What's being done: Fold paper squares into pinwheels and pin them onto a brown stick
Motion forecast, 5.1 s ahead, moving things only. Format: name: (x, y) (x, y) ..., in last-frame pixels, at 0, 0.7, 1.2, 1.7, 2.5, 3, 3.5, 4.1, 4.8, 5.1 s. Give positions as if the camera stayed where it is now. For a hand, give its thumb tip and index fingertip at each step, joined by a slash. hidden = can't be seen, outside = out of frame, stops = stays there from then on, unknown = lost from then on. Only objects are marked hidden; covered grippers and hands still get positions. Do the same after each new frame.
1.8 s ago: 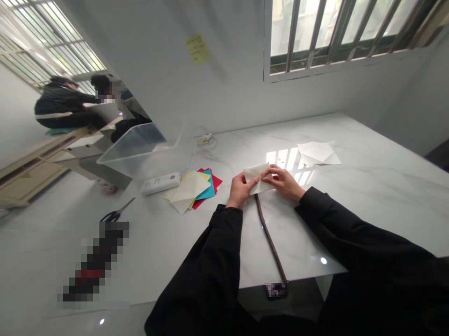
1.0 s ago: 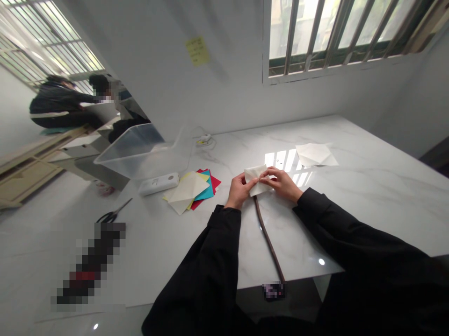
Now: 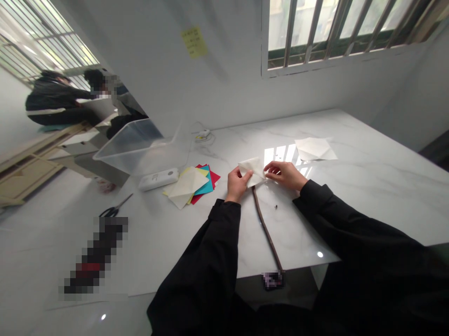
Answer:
small metal pin: (276, 206) (273, 207) (285, 170) (290, 162) (293, 165) hidden hidden hidden hidden hidden
right hand: (265, 175)/(265, 174) (274, 207)/(274, 209) (289, 171)/(285, 172) (294, 161)/(290, 161) (297, 162)/(294, 163) (291, 164)/(287, 165) (296, 169)/(296, 169) (292, 155)/(289, 154) (287, 150)/(283, 151) (288, 149)/(283, 150)

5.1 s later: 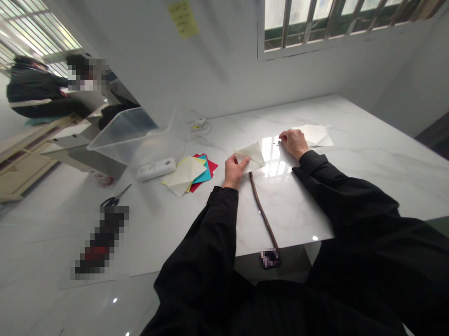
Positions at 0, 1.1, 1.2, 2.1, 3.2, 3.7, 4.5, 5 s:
small metal pin: (279, 142) (271, 145) (270, 148) (264, 153) (255, 160) hidden hidden hidden
right hand: (284, 137)/(279, 138) (272, 144)/(272, 145) (270, 148)/(272, 150) (262, 152)/(264, 151) (253, 160)/(254, 160) (253, 159)/(254, 160) (255, 159)/(254, 150) (254, 159)/(253, 154)

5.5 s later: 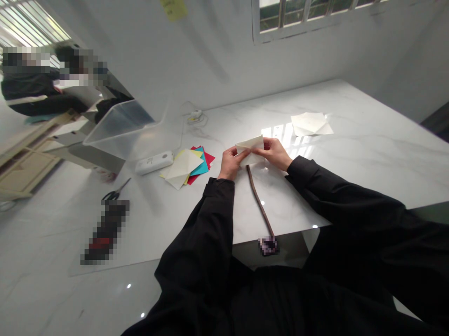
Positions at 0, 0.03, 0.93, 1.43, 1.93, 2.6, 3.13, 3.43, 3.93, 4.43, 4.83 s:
white folded paper pinwheel: (250, 146) (250, 146) (250, 146) (250, 146) (251, 146) (251, 148) (251, 149) (267, 131) (261, 143) (260, 150) (261, 150)
brown wooden stick: (260, 203) (260, 203) (260, 203) (260, 203) (260, 203) (260, 203) (260, 203) (260, 203) (237, 192) (234, 185) (234, 185)
left hand: (252, 150)/(249, 147) (252, 150)/(249, 147) (252, 150)/(250, 148) (252, 150)/(249, 149) (253, 150)/(249, 149) (251, 149)/(250, 146) (249, 147)/(247, 145) (240, 144)/(236, 149) (246, 155)/(243, 147) (253, 153)/(252, 145) (255, 155)/(255, 146)
right hand: (250, 150)/(249, 145) (250, 150)/(249, 145) (250, 150)/(250, 148) (250, 150)/(252, 150) (249, 150)/(252, 150) (251, 149)/(251, 143) (251, 150)/(249, 146) (266, 131)/(266, 131) (262, 145)/(259, 144) (258, 149)/(259, 148) (258, 150)/(259, 148)

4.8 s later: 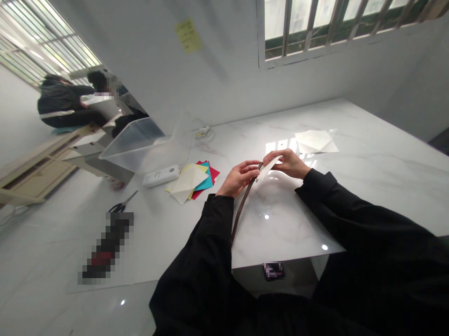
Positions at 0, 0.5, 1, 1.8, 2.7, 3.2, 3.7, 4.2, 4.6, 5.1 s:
white folded paper pinwheel: (267, 168) (264, 166) (262, 164) (269, 155) (270, 151) (265, 149) (263, 150) (261, 147) (257, 146) (263, 151)
brown wooden stick: (240, 208) (241, 211) (244, 211) (249, 209) (254, 204) (255, 203) (255, 202) (255, 201) (256, 200) (254, 205)
right hand: (264, 168)/(265, 166) (264, 168)/(262, 162) (263, 165)/(259, 159) (268, 156)/(267, 151) (270, 152)/(270, 149) (289, 147)/(279, 134) (289, 152)/(279, 149) (284, 159)/(276, 163) (280, 162)/(275, 165) (283, 164)/(274, 162)

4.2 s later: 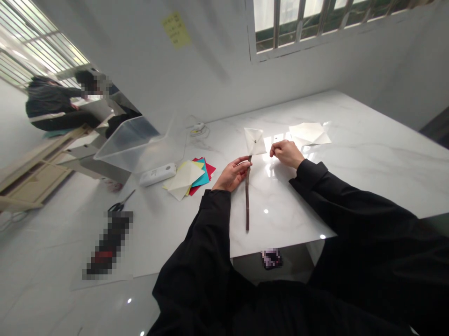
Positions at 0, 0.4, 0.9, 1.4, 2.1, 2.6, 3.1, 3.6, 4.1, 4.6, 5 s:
white folded paper pinwheel: (255, 142) (250, 140) (256, 145) (252, 143) (261, 149) (259, 146) stops
brown wooden stick: (247, 192) (246, 191) (245, 195) (242, 195) (239, 201) (241, 197) stops
small metal pin: (255, 142) (251, 140) (258, 145) (254, 144) (262, 148) stops
right hand: (278, 153)/(270, 157) (274, 155)/(269, 159) (277, 157)/(268, 156) (279, 156)/(271, 151) (280, 158)/(274, 164) (279, 159)/(274, 163) (280, 159)/(274, 163) (285, 154)/(279, 149) (276, 160)/(268, 155) (275, 162)/(269, 167) (275, 162)/(269, 167)

